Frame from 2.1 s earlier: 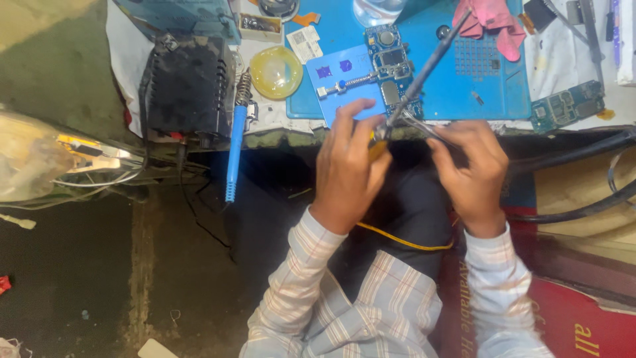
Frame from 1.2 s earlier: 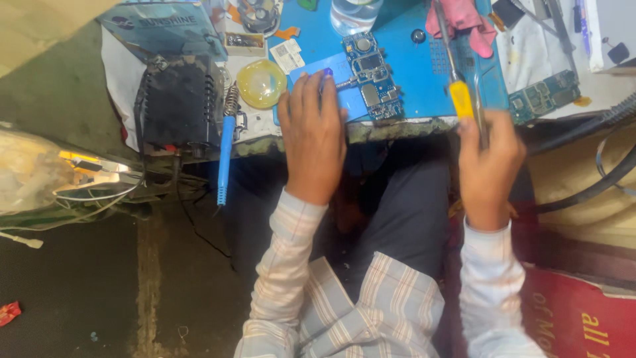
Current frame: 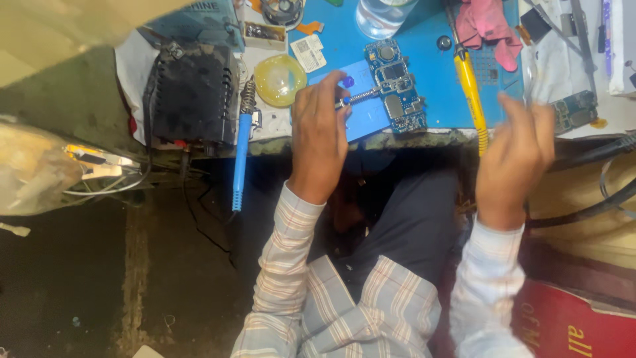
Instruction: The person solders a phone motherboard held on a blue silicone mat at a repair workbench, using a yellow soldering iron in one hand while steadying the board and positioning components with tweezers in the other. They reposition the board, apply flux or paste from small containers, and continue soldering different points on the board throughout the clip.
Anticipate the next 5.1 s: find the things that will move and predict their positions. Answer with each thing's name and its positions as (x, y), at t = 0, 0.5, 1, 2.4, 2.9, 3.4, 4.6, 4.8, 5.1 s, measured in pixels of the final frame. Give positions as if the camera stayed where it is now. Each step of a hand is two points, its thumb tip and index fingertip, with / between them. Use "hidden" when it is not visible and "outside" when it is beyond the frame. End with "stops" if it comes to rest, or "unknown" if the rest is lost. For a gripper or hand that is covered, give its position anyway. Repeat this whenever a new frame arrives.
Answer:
yellow soldering iron: (463, 66) (463, 85) (456, 84) stops
curved metal tweezers: (528, 92) (504, 91) (444, 147) (412, 144) (416, 144) (417, 136) (415, 137) (417, 138) (423, 130)
left hand: (345, 109)/(345, 79) (345, 111)/(341, 78) (347, 109)/(350, 89) (377, 135)/(367, 86) (376, 137)/(365, 85) (376, 136)/(365, 86) (376, 137)/(364, 89) (376, 138)/(366, 91) (376, 134)/(363, 86)
right hand: (505, 118)/(504, 100) (472, 118)/(483, 108) (448, 156)/(454, 141) (413, 149)/(416, 144) (419, 152)/(427, 146) (426, 144)/(432, 139) (424, 143)/(430, 143) (426, 144)/(430, 140) (431, 138)/(437, 139)

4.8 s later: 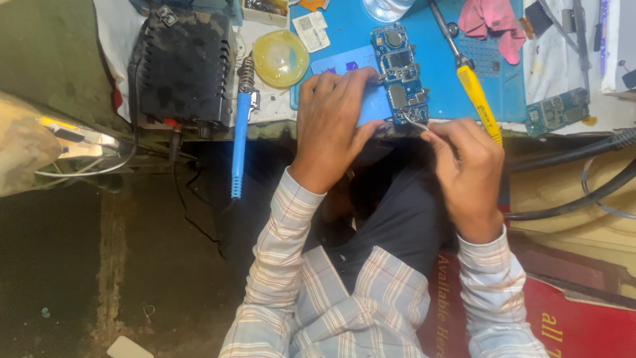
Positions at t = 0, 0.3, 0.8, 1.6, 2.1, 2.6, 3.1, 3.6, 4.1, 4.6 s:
curved metal tweezers: (421, 126) (428, 118) (422, 122) (417, 128) (416, 126) (450, 127) (433, 81) stops
right hand: (430, 132)/(434, 129) (435, 126)/(441, 128) (432, 128)/(440, 126) (424, 132)/(424, 136) (423, 130)/(423, 135) (453, 136)/(456, 134) (430, 100)/(427, 88) (419, 114)/(423, 109) (395, 119)/(400, 108) (423, 127)/(424, 121)

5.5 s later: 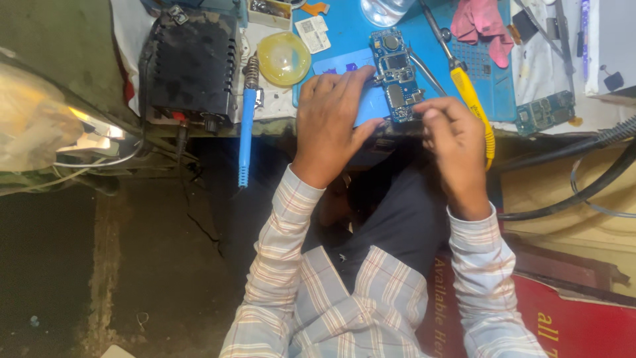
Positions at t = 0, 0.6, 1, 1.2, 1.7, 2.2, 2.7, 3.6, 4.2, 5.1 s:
yellow soldering iron: (458, 75) (458, 75) (458, 75) (458, 75) (458, 75) (458, 75) (464, 76) (473, 209) (490, 239) (603, 217)
left hand: (380, 124)/(370, 68) (381, 122)/(370, 66) (381, 121)/(370, 67) (377, 122)/(365, 65) (380, 122)/(369, 73) (384, 123)/(374, 72) (376, 126)/(374, 85) (460, 232)/(459, 216) (476, 259)/(459, 246) (461, 74)/(466, 67)
right hand: (430, 112)/(420, 109) (407, 125)/(410, 111) (429, 120)/(432, 119) (516, 183)/(508, 184) (601, 263)/(607, 253) (605, 214)/(602, 208) (466, 100)/(477, 95) (453, 229)/(468, 224) (470, 277)/(454, 230) outside/(631, 239)

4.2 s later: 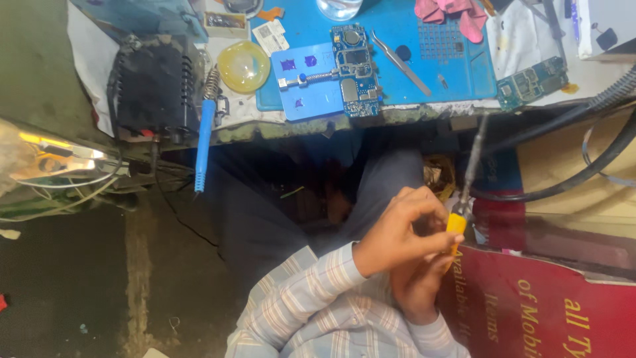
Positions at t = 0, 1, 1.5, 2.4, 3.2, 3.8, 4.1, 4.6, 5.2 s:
yellow soldering iron: (458, 219) (574, 187) outside (523, 155) (572, 164) (619, 174) (601, 190) (585, 169) (590, 169)
small round black lens: (403, 53) (403, 53) (403, 53) (403, 53) (403, 53) (439, 85) (466, 109) (429, 131) hidden
left hand: (455, 242)/(438, 230) (419, 51)/(423, 43) (415, 47)/(421, 43) (339, 117)/(327, 75) (377, 90)/(363, 59) (434, 47)/(433, 45) (470, 121)/(475, 95) (433, 144)/(423, 110) (423, 44)/outside
right hand: (451, 261)/(439, 214) outside outside/(604, 188) (571, 170)/(544, 165) (601, 187)/(599, 174) outside/(615, 186) (626, 219)/(571, 198) (609, 214)/(565, 189) (609, 201)/(587, 176)

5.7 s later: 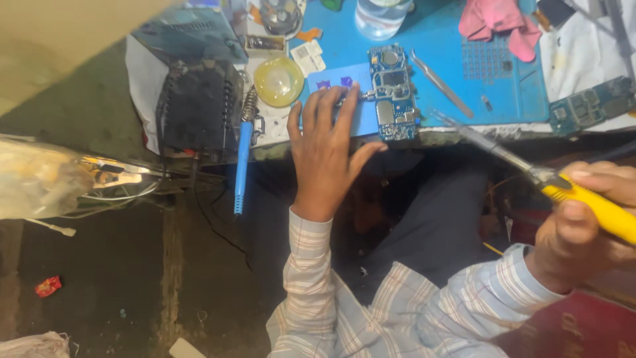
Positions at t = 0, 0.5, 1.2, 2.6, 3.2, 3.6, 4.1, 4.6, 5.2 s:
yellow soldering iron: (558, 186) (487, 187) (464, 178) (586, 189) (609, 192) outside (633, 148) (620, 203) (594, 179)
curved metal tweezers: (442, 87) (442, 87) (442, 87) (442, 87) (442, 87) (452, 105) (321, 128) (325, 133) (326, 135)
left hand: (386, 144)/(352, 85) (365, 136)/(358, 97) (362, 132)/(349, 92) (361, 142)/(392, 135) (422, 116)/(438, 99) (459, 93)/(461, 89) (335, 136)/(330, 112) (325, 139)/(318, 124) (339, 141)/(333, 128)
right hand: (595, 219)/(586, 191) (499, 201)/(518, 183) (466, 186)/(484, 172) (609, 213)/(610, 185) (631, 219)/(629, 193) outside outside outside (613, 220)/(587, 198)

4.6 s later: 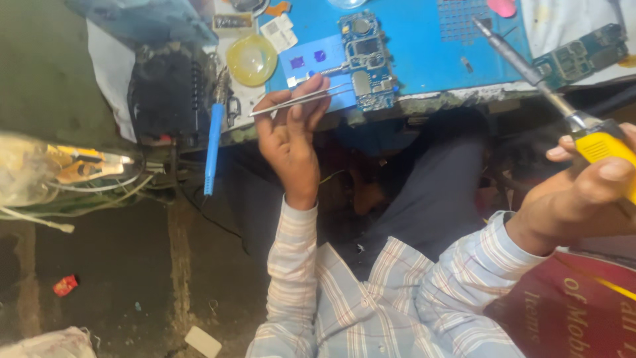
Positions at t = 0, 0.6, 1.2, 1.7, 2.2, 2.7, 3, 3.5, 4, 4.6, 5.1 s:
yellow soldering iron: (592, 142) (574, 126) (573, 125) (525, 151) (503, 140) (572, 140) (593, 145) (632, 154) (609, 115) (569, 86) (568, 89)
curved metal tweezers: (298, 100) (301, 103) (311, 107) (311, 105) (302, 103) (309, 111) (321, 116) (404, 12) (316, 77) (308, 105) (309, 106)
left hand: (296, 105)/(288, 90) (312, 108)/(305, 94) (321, 109)/(314, 99) (319, 106)/(312, 98) (311, 105)/(305, 96) (321, 113)/(314, 103) (334, 120)/(325, 107) (415, 25)/(417, 10) (338, 84)/(329, 65) (320, 108)/(313, 94) (320, 107)/(312, 97)
right hand: (610, 176)/(612, 146) (592, 164)/(569, 147) (590, 157)/(573, 141) (544, 163)/(547, 139) (513, 156)/(528, 133) (601, 155)/(581, 138) unknown

